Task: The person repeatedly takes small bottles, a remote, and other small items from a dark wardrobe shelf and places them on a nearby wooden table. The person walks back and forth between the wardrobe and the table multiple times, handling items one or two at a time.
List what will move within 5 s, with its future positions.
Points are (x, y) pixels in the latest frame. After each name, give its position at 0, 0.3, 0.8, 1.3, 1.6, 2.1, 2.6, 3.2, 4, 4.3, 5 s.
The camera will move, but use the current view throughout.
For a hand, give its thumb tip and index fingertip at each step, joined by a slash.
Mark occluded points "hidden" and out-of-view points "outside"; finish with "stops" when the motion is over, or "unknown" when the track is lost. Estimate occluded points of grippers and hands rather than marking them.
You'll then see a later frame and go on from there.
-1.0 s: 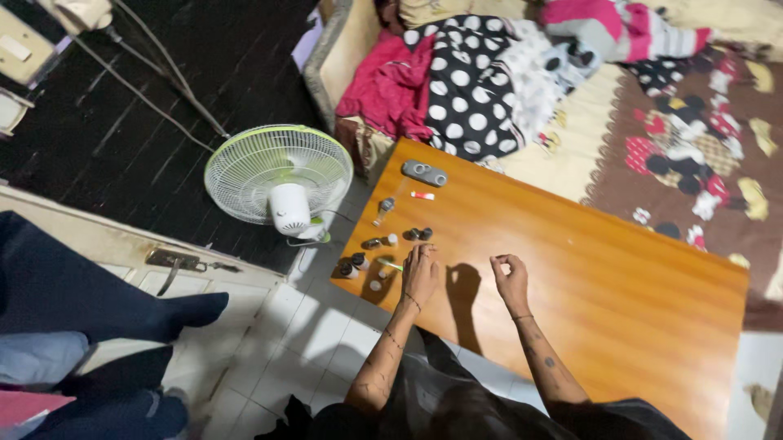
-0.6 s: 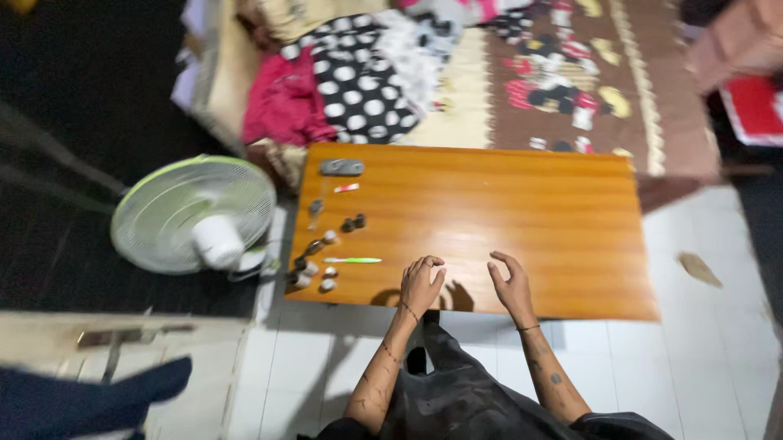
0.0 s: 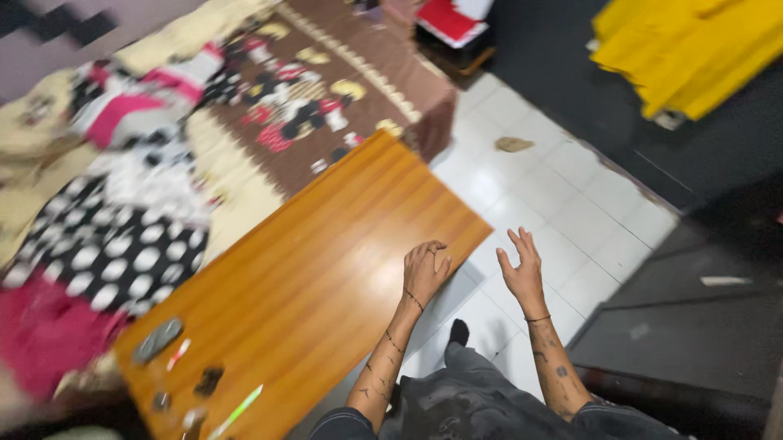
left hand: (448, 258)/(442, 245) (509, 220)/(502, 216) (568, 174)/(566, 169) (646, 132)/(634, 131) (705, 131)/(705, 124) (760, 161)/(770, 157) (773, 174)/(775, 171) (746, 195)/(757, 194) (768, 275)/(778, 281) (776, 278)/(781, 282) (773, 288)/(771, 289)
right hand: (498, 250)/(509, 231) (552, 237)/(575, 216) (600, 204)/(631, 187) (667, 161)/(717, 151) (707, 163)/(756, 161) (744, 175)/outside (734, 201)/(761, 215) (755, 226)/(767, 242) (765, 289)/(782, 300) outside outside

